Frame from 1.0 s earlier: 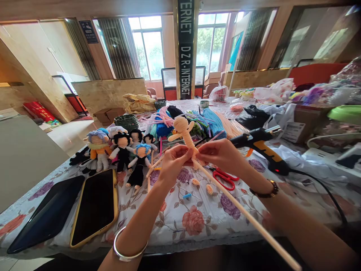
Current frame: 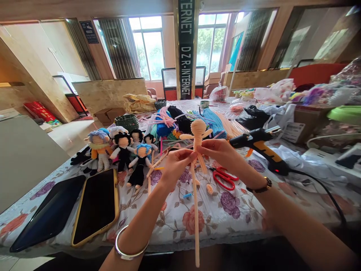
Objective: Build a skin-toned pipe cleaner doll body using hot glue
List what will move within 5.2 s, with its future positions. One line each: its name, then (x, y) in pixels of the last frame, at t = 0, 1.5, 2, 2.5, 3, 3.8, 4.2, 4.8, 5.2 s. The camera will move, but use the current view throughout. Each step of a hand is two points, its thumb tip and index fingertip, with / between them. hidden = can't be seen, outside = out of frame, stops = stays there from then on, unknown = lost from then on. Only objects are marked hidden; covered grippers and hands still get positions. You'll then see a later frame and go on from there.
skin-toned pipe cleaner doll body: (197, 143) (193, 143) (187, 143) (184, 146) (181, 148) (175, 145) stops
left hand: (200, 153)/(200, 154) (202, 155)/(194, 150) (195, 149)/(192, 146) (184, 142)/(182, 144) (175, 137)/(178, 143) (181, 142)/(177, 143) (186, 146)/(178, 144) (188, 146)/(181, 145) (189, 148)/(182, 145)
right hand: (197, 148)/(195, 152) (196, 146)/(193, 150) (196, 152)/(193, 155) (189, 156)/(195, 167) (189, 158)/(199, 167) (198, 149)/(191, 146) (195, 149)/(194, 150) (195, 147)/(193, 149) (194, 151)/(193, 158)

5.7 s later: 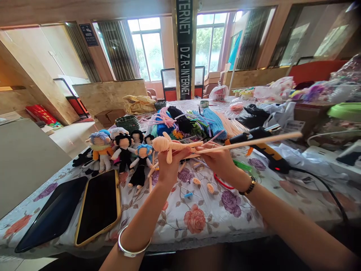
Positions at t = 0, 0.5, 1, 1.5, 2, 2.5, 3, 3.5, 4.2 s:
left hand: (191, 148)/(181, 144) (186, 143)/(183, 144) (191, 144)/(189, 147) (191, 145)/(188, 145) (192, 145)/(189, 147) (192, 147)/(190, 149) (194, 148)/(194, 149) (190, 145)/(189, 149) (189, 145)/(186, 147)
right hand: (199, 151)/(192, 154) (195, 151)/(190, 151) (194, 151)/(193, 160) (191, 154)/(197, 165) (192, 154)/(191, 161) (194, 152)/(188, 160) (195, 154)/(190, 162) (198, 152)/(192, 159) (192, 154)/(198, 162)

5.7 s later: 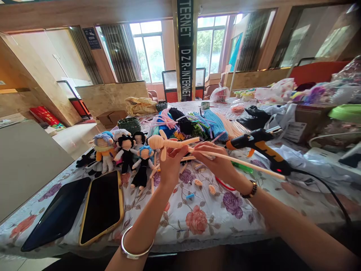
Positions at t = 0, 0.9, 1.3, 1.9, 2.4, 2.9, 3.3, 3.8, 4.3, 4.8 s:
left hand: (188, 146)/(177, 141) (192, 147)/(183, 144) (194, 148)/(190, 147) (196, 152)/(187, 148) (193, 149)/(184, 145) (192, 147)/(181, 143) (190, 146)/(179, 143) (190, 146)/(178, 143) (189, 146)/(180, 141) (195, 149)/(186, 144)
right hand: (194, 153)/(192, 156) (203, 149)/(200, 150) (201, 154)/(198, 153) (200, 152)/(198, 154) (195, 154)/(193, 159) (193, 151)/(190, 153) (191, 156)/(187, 154) (191, 154)/(190, 163) (199, 152)/(191, 152) (201, 147)/(198, 150)

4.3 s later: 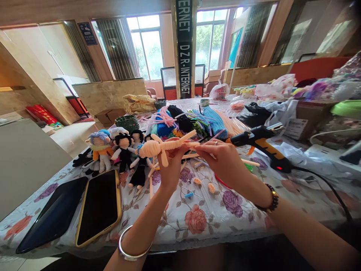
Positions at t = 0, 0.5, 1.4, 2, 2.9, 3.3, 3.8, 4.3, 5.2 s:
skin-toned pipe cleaner doll body: (171, 145) (177, 146) (176, 147) (174, 146) (182, 140) (177, 148) (180, 158) (184, 162) (192, 165)
left hand: (187, 144)/(179, 139) (194, 148)/(184, 142) (194, 150)/(186, 142) (191, 148)/(183, 142) (197, 149)/(193, 144) (196, 150)/(187, 146) (199, 154)/(187, 150) (199, 159)/(189, 153) (200, 160)/(199, 159)
right hand: (198, 150)/(189, 150) (200, 145)/(197, 148) (199, 148)/(199, 154) (200, 144)/(198, 146) (197, 148)/(197, 151) (196, 150)/(193, 152) (201, 150)/(197, 154) (200, 151)/(200, 156) (201, 161)/(203, 163)

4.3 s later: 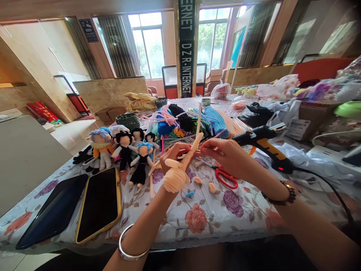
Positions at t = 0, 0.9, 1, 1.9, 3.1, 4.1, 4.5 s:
skin-toned pipe cleaner doll body: (185, 161) (193, 164) (193, 164) (192, 163) (185, 159) (183, 152) (184, 153)
left hand: (200, 158)/(190, 152) (201, 159)/(200, 158) stops
right hand: (202, 149)/(201, 155) (202, 160)/(205, 162) (202, 160)/(204, 162) (203, 158)/(203, 162) (201, 151)/(199, 152) (204, 150)/(202, 157) (203, 149)/(199, 154)

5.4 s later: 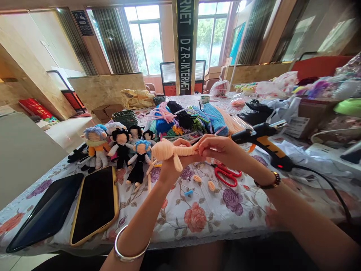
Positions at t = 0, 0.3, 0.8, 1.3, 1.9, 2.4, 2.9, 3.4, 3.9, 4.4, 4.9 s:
skin-toned pipe cleaner doll body: (182, 151) (184, 152) (180, 149) (182, 151) (175, 147) (177, 153) (178, 154) (179, 153) (178, 152) (173, 146) (176, 148)
left hand: (204, 157)/(190, 149) (205, 159)/(191, 151) (203, 153)/(187, 147) (207, 159)/(192, 151) (199, 150)/(184, 144) (200, 155)/(186, 148) (197, 150)/(189, 149) (197, 152)/(189, 150) (200, 154)/(189, 150) (195, 145)/(183, 143) (201, 149)/(194, 144)
right hand: (202, 152)/(200, 157) (202, 152)/(201, 158) (202, 148)/(200, 151) (203, 151)/(200, 157) (206, 142)/(205, 152) (198, 156)/(195, 155) (195, 165)/(189, 161) (195, 166)/(190, 161) (199, 153)/(192, 157) (213, 134)/(206, 133) (206, 139)/(201, 136)

